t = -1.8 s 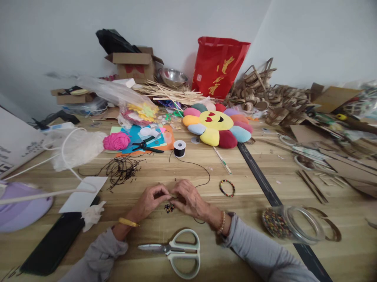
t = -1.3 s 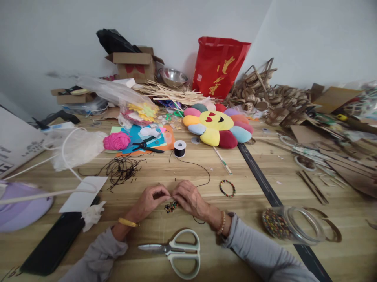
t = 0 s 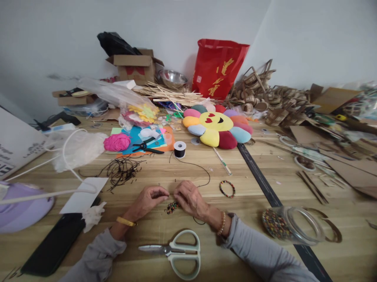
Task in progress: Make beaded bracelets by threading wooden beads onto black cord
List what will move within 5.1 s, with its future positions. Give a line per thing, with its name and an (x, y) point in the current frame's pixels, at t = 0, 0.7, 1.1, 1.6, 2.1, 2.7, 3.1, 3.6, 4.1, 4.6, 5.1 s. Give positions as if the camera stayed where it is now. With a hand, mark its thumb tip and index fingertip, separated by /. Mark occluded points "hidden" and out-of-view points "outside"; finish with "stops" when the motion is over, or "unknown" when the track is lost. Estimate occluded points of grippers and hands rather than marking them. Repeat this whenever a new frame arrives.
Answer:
small wooden bead: hidden hidden hidden hidden hidden hidden hidden (165, 202) (171, 191) stops
left hand: (169, 198)/(168, 198) (169, 198)/(169, 198) (170, 198)/(170, 199) (171, 199)/(168, 200) (170, 197)/(168, 200) (170, 197)/(168, 199) (167, 204)/(167, 205) (165, 203)/(165, 206) (172, 195)/(170, 194) stops

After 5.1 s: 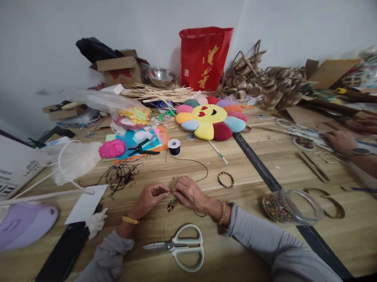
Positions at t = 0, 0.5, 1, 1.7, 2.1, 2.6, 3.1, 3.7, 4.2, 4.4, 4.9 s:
small wooden bead: hidden hidden hidden hidden hidden hidden (177, 200) (171, 189) stops
left hand: (170, 194)/(169, 194) (171, 194)/(168, 195) (168, 193)/(168, 194) (170, 195)/(170, 196) (174, 198)/(175, 200) (177, 201)/(179, 203) (176, 201)/(177, 204) (170, 192)/(170, 190) stops

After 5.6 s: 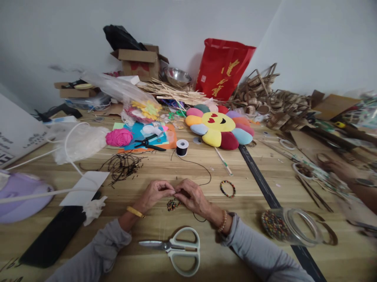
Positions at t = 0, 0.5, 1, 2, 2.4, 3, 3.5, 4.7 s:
small wooden bead: hidden hidden hidden hidden hidden hidden (179, 202) (174, 187)
left hand: (175, 193)/(172, 194) (175, 192)/(172, 195) (173, 187)/(171, 190) (175, 190)/(173, 192) (181, 201)/(183, 202) (182, 203)/(183, 205) (179, 202)/(180, 205) (174, 190)/(172, 187)
right hand: (175, 195)/(176, 194) (176, 195)/(176, 195) (181, 196)/(177, 189) (178, 191)/(177, 193) (182, 186)/(181, 190) (181, 187)/(181, 190) stops

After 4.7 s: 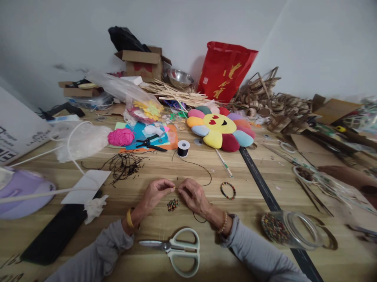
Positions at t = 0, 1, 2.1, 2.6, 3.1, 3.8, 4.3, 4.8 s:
small wooden bead: hidden hidden hidden hidden hidden hidden (178, 193) (175, 186)
left hand: (175, 190)/(173, 188) (175, 191)/(175, 190) (177, 192)/(173, 195) (175, 188)/(171, 189) (177, 191)/(174, 193) (177, 201)/(179, 203) (176, 194)/(177, 196) (174, 189)/(175, 187)

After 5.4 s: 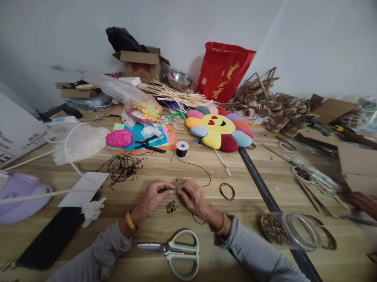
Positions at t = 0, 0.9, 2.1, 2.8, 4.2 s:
left hand: (175, 192)/(174, 191) (173, 193)/(173, 192) (172, 187)/(170, 189) (174, 190)/(173, 193) (178, 207)/(178, 208)

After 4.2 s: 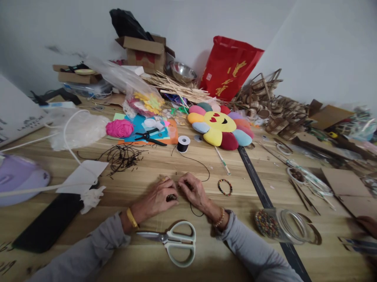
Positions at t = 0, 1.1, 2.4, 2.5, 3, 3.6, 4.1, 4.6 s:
small wooden bead: (177, 200) (173, 181) (174, 185) (174, 185) (175, 181) hidden hidden hidden
left hand: (177, 199)/(177, 200) (172, 184)/(172, 182) (173, 186)/(173, 186) (173, 186)/(172, 186) (173, 183)/(171, 184) (173, 182)/(170, 183) (173, 184)/(171, 186) (173, 184)/(171, 187)
right hand: (181, 183)/(180, 187) (180, 184)/(179, 187) (177, 187)/(176, 188) (177, 188)/(176, 188) (179, 185)/(178, 185) (178, 187)/(179, 178) (179, 181)/(178, 179) (175, 185)/(175, 186)

